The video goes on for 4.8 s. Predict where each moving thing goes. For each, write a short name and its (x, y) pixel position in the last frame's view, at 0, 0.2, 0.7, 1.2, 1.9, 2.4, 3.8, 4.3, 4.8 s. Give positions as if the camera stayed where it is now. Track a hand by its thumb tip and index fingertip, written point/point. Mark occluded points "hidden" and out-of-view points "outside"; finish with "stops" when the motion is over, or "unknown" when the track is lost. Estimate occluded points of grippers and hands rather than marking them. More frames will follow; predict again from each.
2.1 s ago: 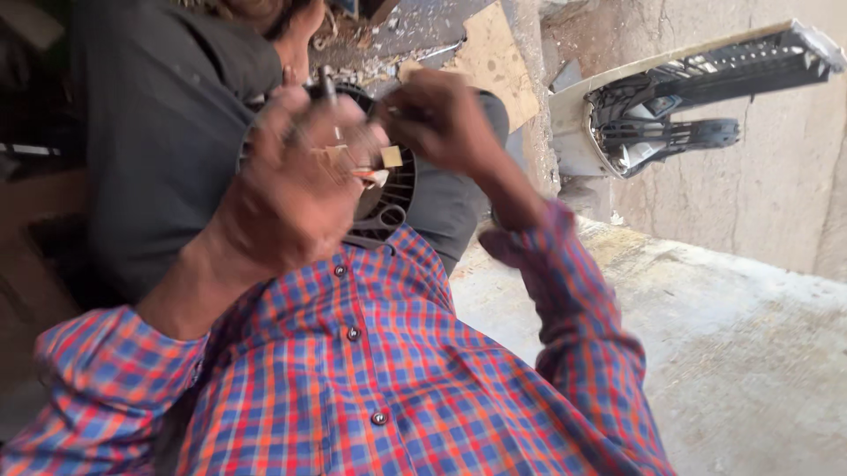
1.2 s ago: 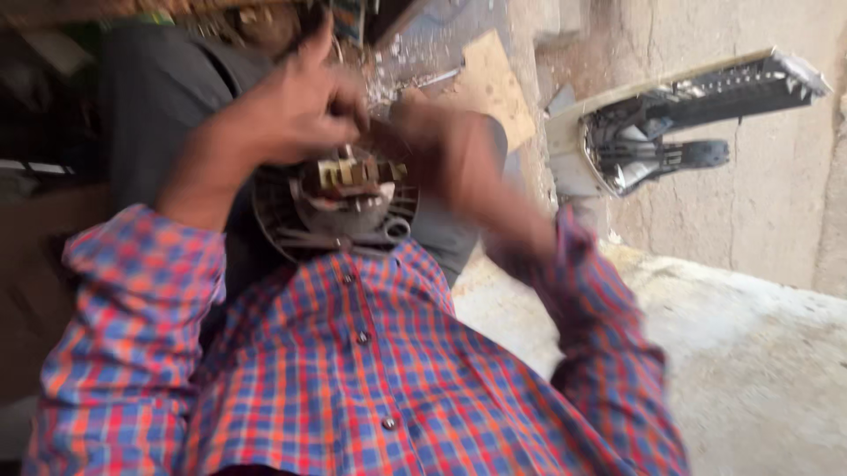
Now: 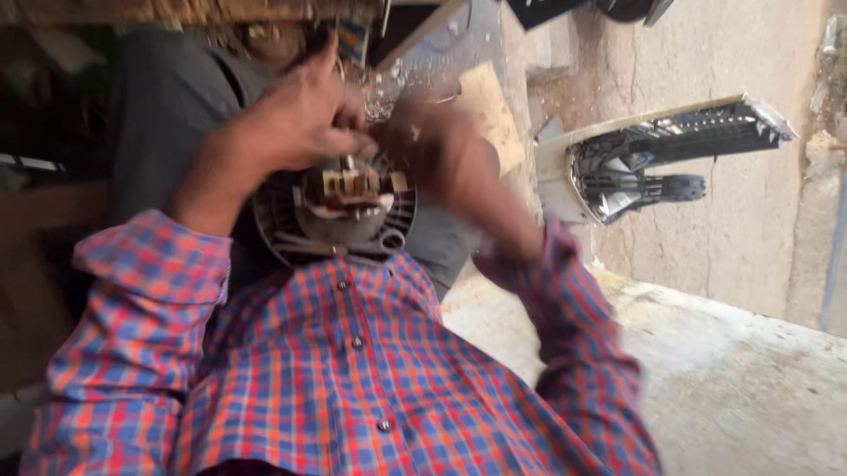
left hand: (376, 150)/(367, 135) (365, 171)/(375, 163) (379, 154)/(379, 140) (385, 126)/(365, 110) (387, 134)/(375, 118) (374, 150)/(359, 128) (381, 176)/(379, 159) (387, 151)/(382, 132) (385, 153)/(379, 135)
right hand: (389, 159)/(390, 156) (421, 223)/(407, 213) (396, 229)/(390, 218) (387, 152)/(392, 150) (395, 219)/(389, 212) (397, 135)/(397, 134) (409, 235)/(419, 224) (391, 208)/(390, 204) (399, 126)/(391, 116)

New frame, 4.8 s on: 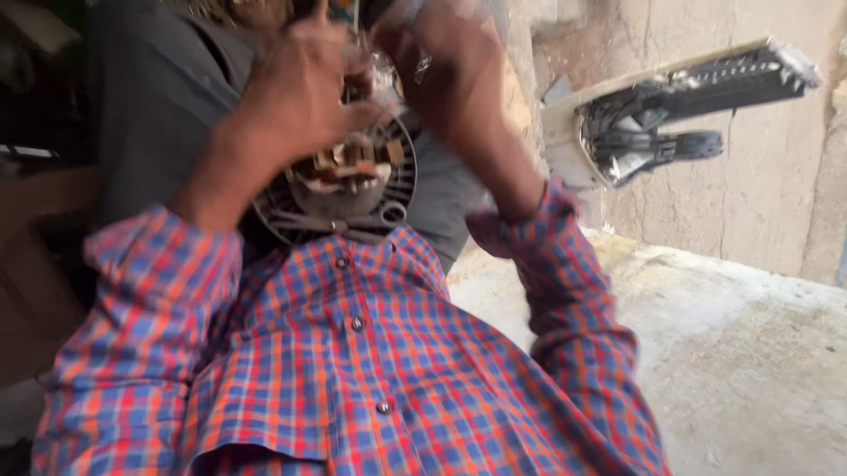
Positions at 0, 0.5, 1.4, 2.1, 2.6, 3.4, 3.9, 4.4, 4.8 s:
fan motor stator with metal shaft and copper windings: (347, 159) (352, 158) (349, 159) (347, 161) (346, 159) (349, 162) (340, 165) (350, 166) (354, 177)
left hand: (381, 121)/(373, 101) (367, 143)/(350, 122) (369, 137)/(373, 118) (362, 185)/(360, 184) (370, 110)/(370, 99) (372, 129)/(371, 120) (365, 124)/(374, 109) (343, 195)/(331, 169) (354, 193)/(348, 173)
right hand: (395, 91)/(386, 81) (383, 69)/(390, 63) (408, 202)/(417, 196) (483, 164)/(511, 156) (381, 122)/(378, 108) (393, 226)/(378, 212) (384, 178)/(374, 156) (393, 91)/(396, 72) (376, 207)/(384, 170)

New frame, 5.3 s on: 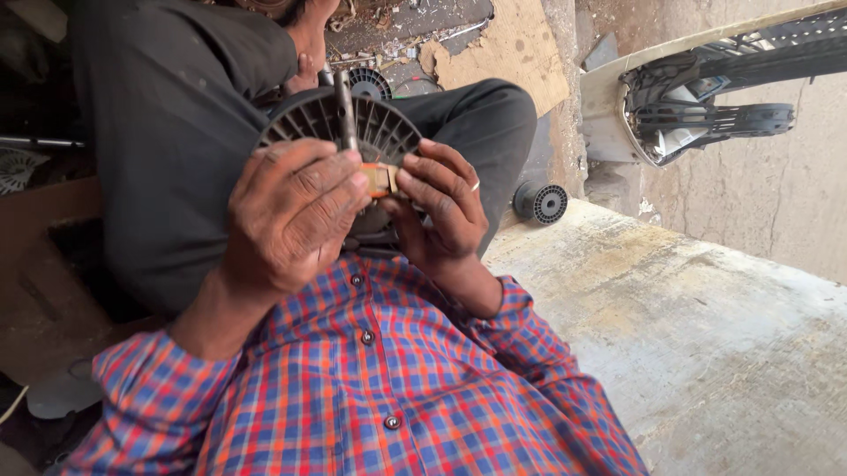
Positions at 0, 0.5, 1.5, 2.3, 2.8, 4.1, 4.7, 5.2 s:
fan motor stator with metal shaft and copper windings: (364, 181) (366, 157) (378, 159) (370, 167) (375, 166) (364, 180) (359, 175) (366, 170)
left hand: (370, 193)/(366, 174) (116, 189)/(45, 168) (94, 225)/(4, 205) (155, 224)/(24, 215) (133, 176)/(78, 138) (380, 167)/(381, 146) (351, 132)/(349, 118) (375, 180)/(390, 166)
right hand: (383, 195)/(406, 170) (407, 172)/(422, 154) (421, 172)/(430, 150) (418, 167)/(393, 110) (426, 142)/(433, 128) (417, 230)/(421, 220) (422, 226)/(421, 220) (476, 161)/(511, 144)

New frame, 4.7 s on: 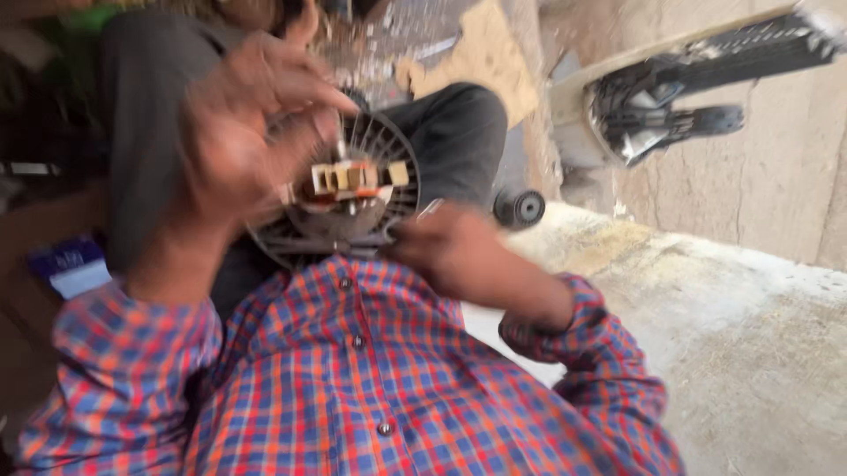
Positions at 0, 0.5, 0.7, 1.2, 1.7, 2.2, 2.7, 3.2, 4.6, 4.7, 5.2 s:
left hand: (337, 139)/(335, 125) (362, 182)/(376, 168) (351, 207)/(358, 191) (378, 200)/(372, 189) (361, 93)/(361, 86) (360, 211)/(358, 201) (380, 117)/(380, 99) (366, 199)/(375, 185) (381, 141)/(386, 126) (384, 169)/(389, 156) (382, 114)/(376, 95)
right hand: (409, 228)/(408, 223) (457, 160)/(488, 144) (430, 143)/(454, 136) (454, 95)/(481, 82) (409, 214)/(413, 208) (474, 203)/(481, 203) (385, 163)/(372, 151) (441, 205)/(446, 184) (396, 240)/(394, 217) (402, 215)/(416, 185) (392, 212)/(375, 196)

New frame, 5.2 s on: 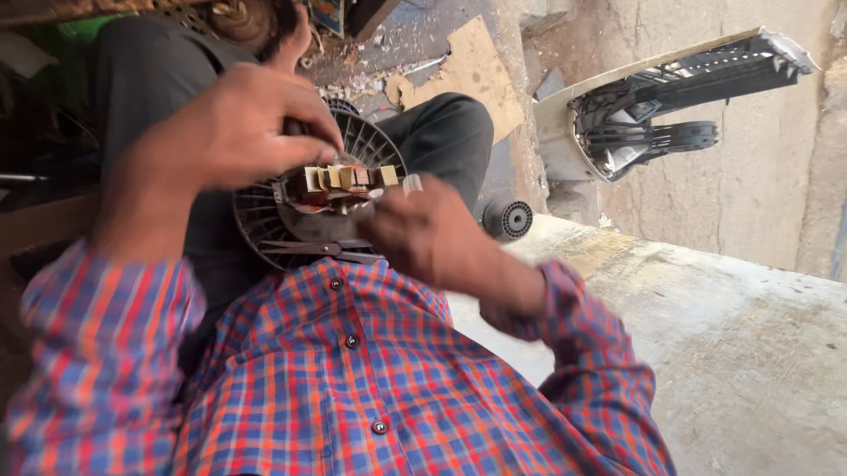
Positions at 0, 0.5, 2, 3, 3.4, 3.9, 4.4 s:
left hand: (372, 118)/(367, 101) (362, 132)/(351, 113) (353, 163)/(358, 146) (363, 140)/(344, 118) (346, 208)/(345, 195) (353, 149)/(351, 133) (365, 130)/(369, 117)
right hand: (382, 216)/(366, 200) (396, 82)/(395, 75) (383, 241)/(379, 231) (372, 89)/(374, 77) (396, 174)/(394, 167) (399, 249)/(386, 237) (376, 185)/(373, 179)

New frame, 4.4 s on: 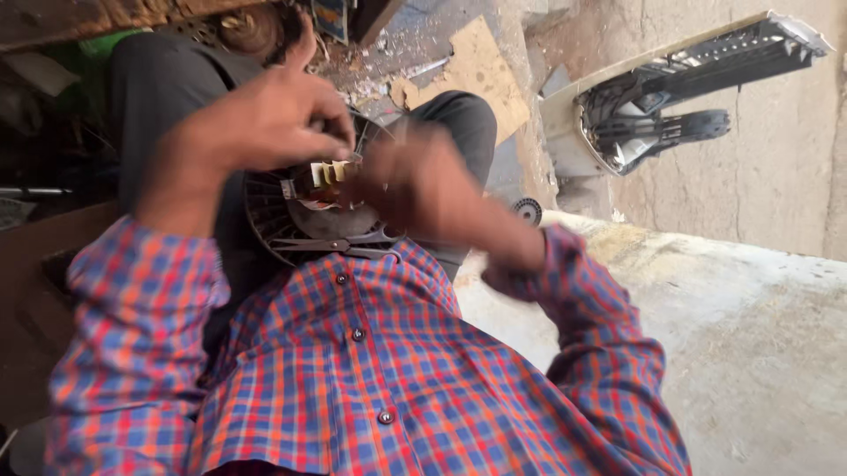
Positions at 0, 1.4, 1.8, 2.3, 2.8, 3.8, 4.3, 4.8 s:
left hand: (369, 129)/(372, 116) (382, 156)/(379, 140) (337, 165)/(333, 160) (359, 204)/(357, 191) (365, 160)/(366, 146) (365, 156)/(351, 136) (352, 188)/(345, 168) (356, 195)/(362, 177)
right hand: (382, 183)/(379, 177) (470, 170)/(481, 159) (372, 84)/(378, 84) (388, 169)/(393, 160) (393, 236)/(392, 222) (392, 95)/(397, 87) (383, 118)/(382, 108) (392, 190)/(394, 181)

